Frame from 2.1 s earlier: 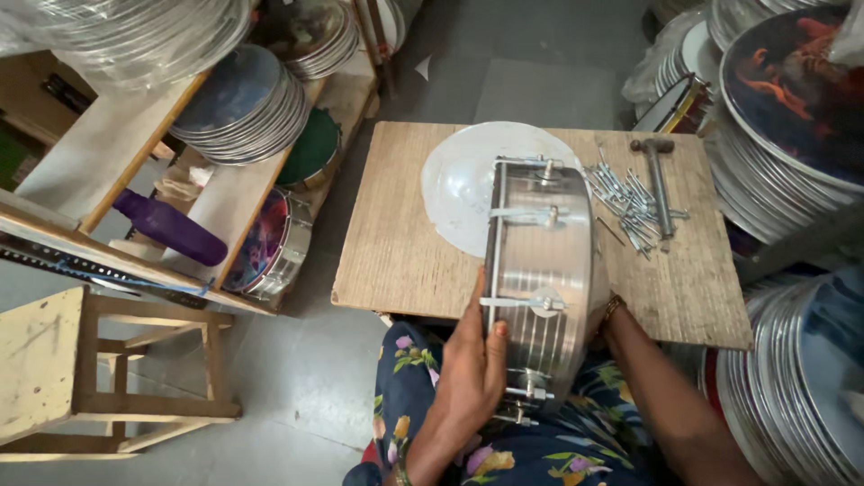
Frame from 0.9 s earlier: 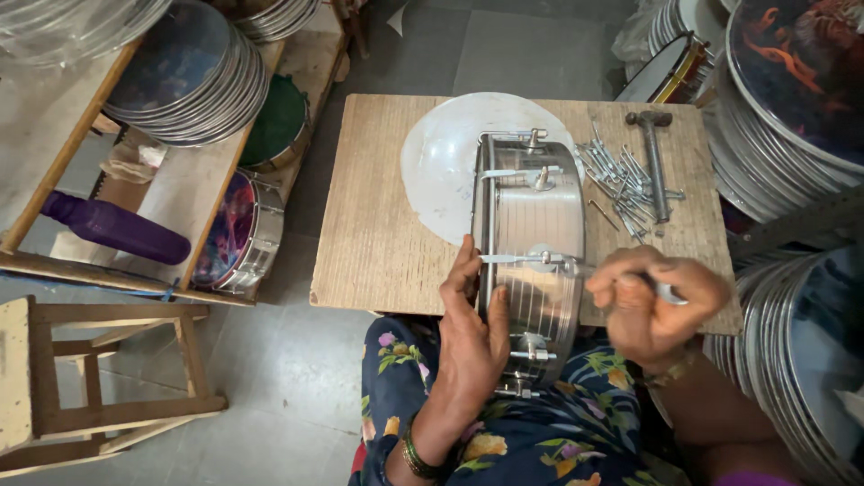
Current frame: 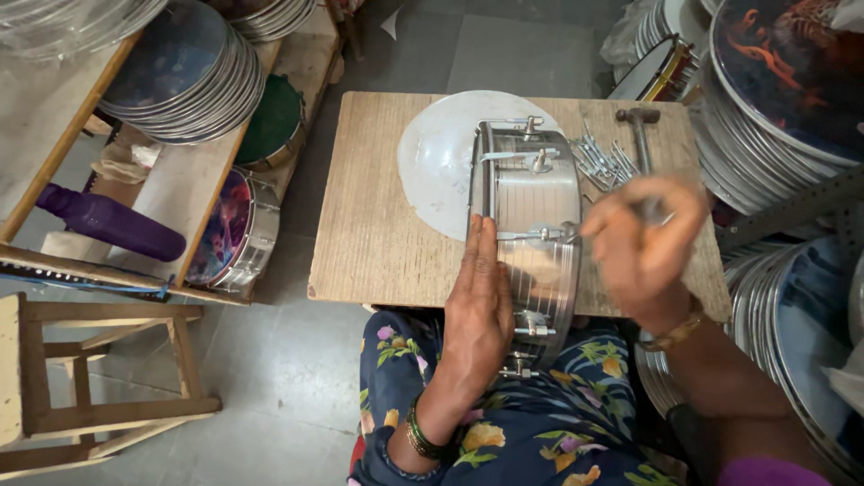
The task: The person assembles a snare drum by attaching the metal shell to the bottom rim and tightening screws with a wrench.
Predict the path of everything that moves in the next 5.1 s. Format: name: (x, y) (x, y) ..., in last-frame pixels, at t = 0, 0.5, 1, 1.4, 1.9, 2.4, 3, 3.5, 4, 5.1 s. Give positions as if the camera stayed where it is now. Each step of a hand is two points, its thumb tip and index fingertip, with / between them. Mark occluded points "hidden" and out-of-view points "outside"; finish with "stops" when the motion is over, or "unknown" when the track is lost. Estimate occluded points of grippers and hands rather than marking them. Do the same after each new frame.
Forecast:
steel open-ended wrench: (614, 223) (565, 172) (572, 197) (604, 202) (560, 179) (566, 187) (585, 226) (597, 207) (570, 185) (578, 181)
left hand: (500, 269)/(486, 218) (500, 275)/(506, 217) stops
right hand: (613, 201)/(635, 176) (564, 132)/(564, 110) (575, 170)/(577, 141) (605, 180)/(618, 139) (553, 138)/(550, 91) (555, 151)/(547, 126) (589, 198)/(595, 168) (595, 177)/(601, 143) (573, 145)/(554, 142) (587, 133)/(574, 111)

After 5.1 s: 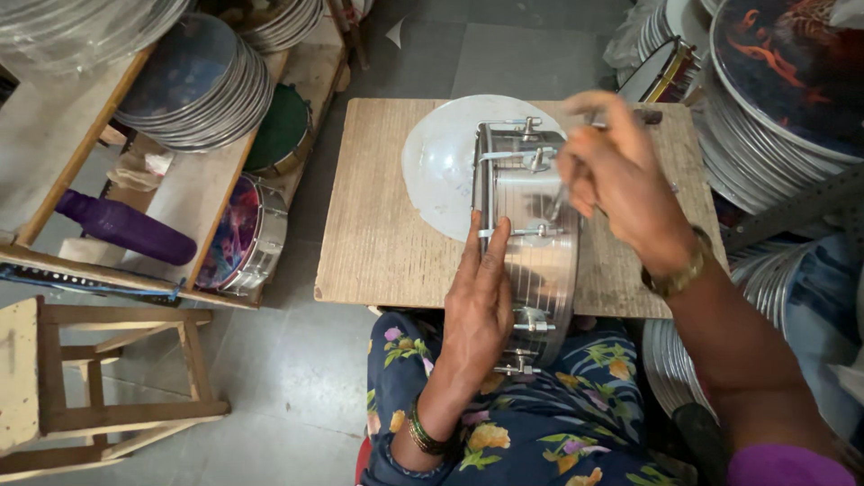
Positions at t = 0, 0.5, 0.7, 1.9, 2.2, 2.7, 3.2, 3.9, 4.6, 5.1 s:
steel open-ended wrench: (570, 178) (564, 189) (550, 180) (568, 241) (552, 187) (569, 240) (556, 181) (555, 180) (570, 212) (589, 194)
left hand: (496, 275)/(502, 217) (496, 276)/(502, 219) (497, 274)/(502, 217) (493, 276)/(499, 223) (495, 278)/(502, 226) (491, 273)/(461, 224) stops
right hand: (576, 132)/(564, 111) (564, 162)/(552, 142) (541, 146)/(524, 139) (566, 235)/(568, 213) (547, 145)/(529, 139) (567, 236)/(570, 212) (549, 137)/(534, 132) (549, 142)/(532, 133) (571, 193)/(566, 164) (590, 176)/(589, 141)

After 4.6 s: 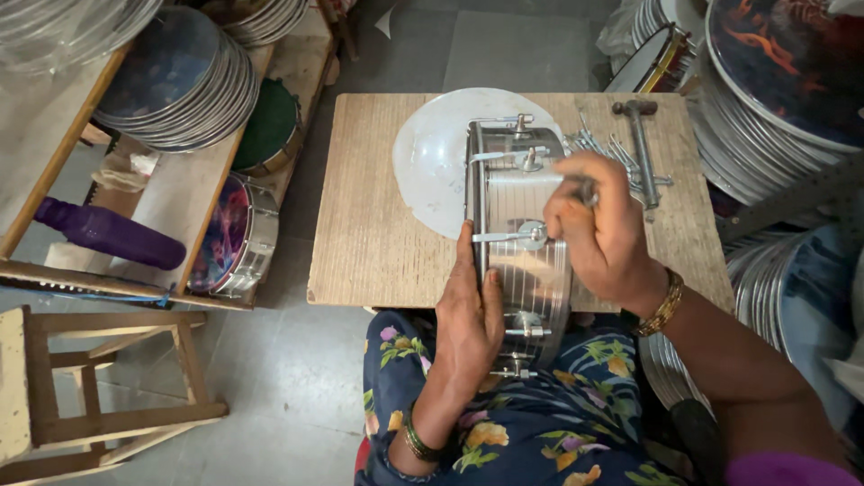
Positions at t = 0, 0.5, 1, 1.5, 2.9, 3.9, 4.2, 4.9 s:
steel open-ended wrench: (566, 213) (585, 194) (559, 185) (580, 218) (572, 201) (577, 222) (560, 182) (575, 220)
right hand: (567, 193)/(562, 164) (586, 176)/(585, 140) (551, 153)/(541, 131) (587, 199)/(587, 169) (570, 184)/(567, 159) (577, 207)/(576, 179) (552, 142)/(537, 120) (579, 204)/(578, 176)

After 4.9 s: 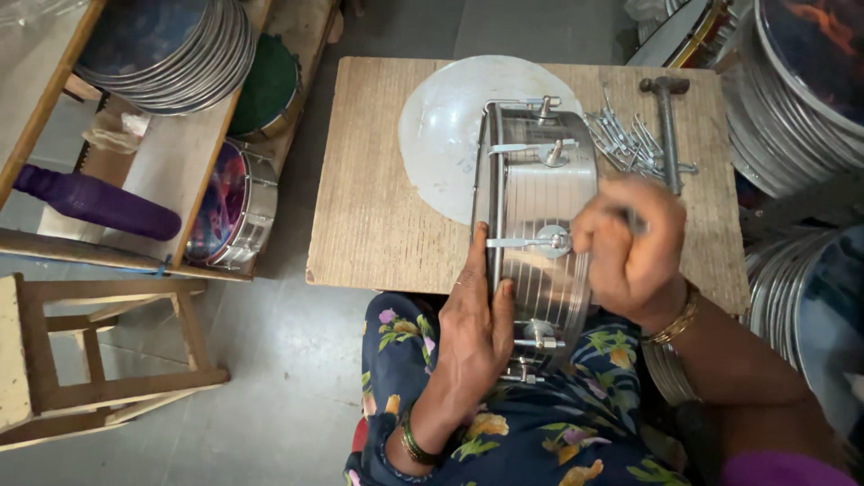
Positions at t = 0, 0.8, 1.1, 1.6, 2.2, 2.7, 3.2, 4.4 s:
silver metal snare drum: (540, 239) (535, 243) (538, 236) (537, 253) (523, 284) (513, 279) (473, 284) (505, 251)
steel open-ended wrench: (602, 229) (588, 249) (597, 233) (587, 203) (696, 297) (596, 279) hidden hidden
left hand: (504, 281)/(474, 227) (500, 278)/(471, 226) (502, 281)/(471, 225) (493, 288)/(468, 237) (486, 286)/(448, 227) (470, 300)/(431, 239) (423, 326)/(387, 273) (457, 311)/(408, 260)
right hand: (608, 212)/(610, 181) (556, 268)/(575, 258) (594, 221)/(600, 194) (584, 158)/(576, 130) (727, 269)/(749, 239) (604, 240)/(589, 238) (549, 244)/(535, 248) (533, 218)/(528, 216)

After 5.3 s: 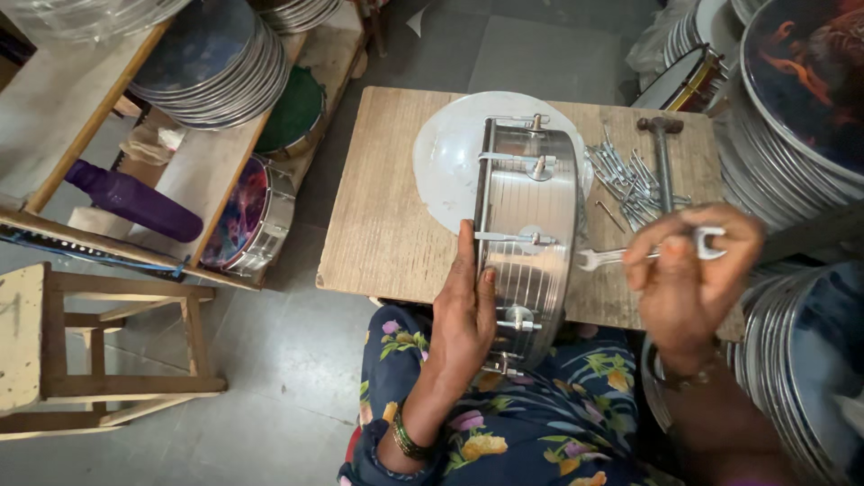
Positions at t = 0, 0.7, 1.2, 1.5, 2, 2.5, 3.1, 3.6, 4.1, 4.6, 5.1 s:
steel open-ended wrench: (651, 252) (570, 194) (581, 228) (577, 193) (564, 190) (570, 204) (573, 210) (572, 231) (592, 204) (565, 192) (568, 202)
right hand: (678, 237)/(688, 218) (580, 147)/(575, 136) (581, 214)/(587, 196) (591, 146)/(586, 128) (563, 142)/(553, 131) (573, 166)/(567, 142) (574, 179)/(571, 149) (579, 217)/(585, 184) (604, 171)/(598, 146) (568, 148)/(554, 143) (568, 167)/(561, 154)

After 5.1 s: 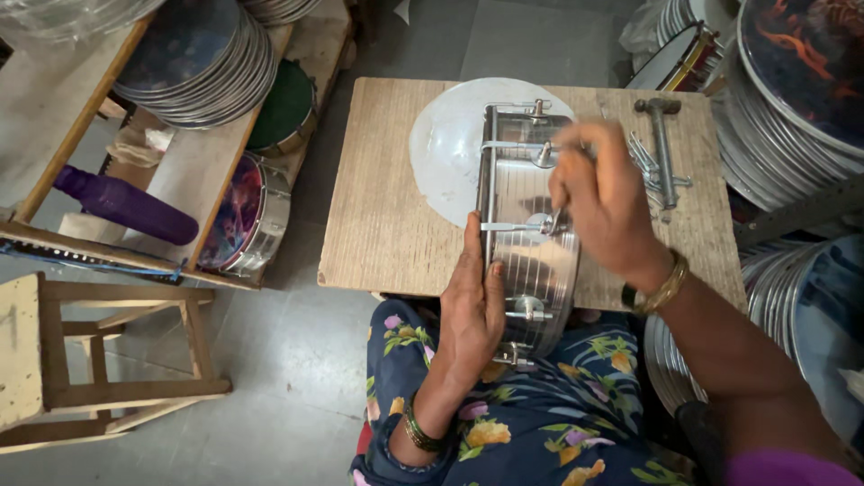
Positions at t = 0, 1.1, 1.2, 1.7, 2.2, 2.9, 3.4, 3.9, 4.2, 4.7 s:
silver metal snare drum: (531, 236) (531, 235) (531, 233) (532, 236) (532, 232) (528, 234) (532, 235) (537, 237) (515, 252) (534, 255)
steel open-ended wrench: (567, 190) (604, 204) (573, 229) (570, 178) (575, 191) (575, 171) (584, 170) (616, 169) (589, 239) (622, 262)
left hand: (493, 266)/(468, 216) (488, 268)/(463, 220) (490, 268)/(465, 219) (493, 267)/(469, 218) (496, 263)/(470, 215) (493, 269)/(467, 222) (486, 183)/(463, 138) (526, 198)/(497, 141) (476, 240)/(459, 176) (498, 250)/(496, 185)
right hand: (566, 154)/(558, 142) (600, 175)/(596, 165) (576, 219)/(568, 214) (572, 137)/(564, 123) (570, 157)/(563, 142) (575, 132)/(562, 115) (583, 120)/(569, 111) (626, 123)/(610, 110) (606, 196)/(595, 178) (655, 222)/(643, 213)

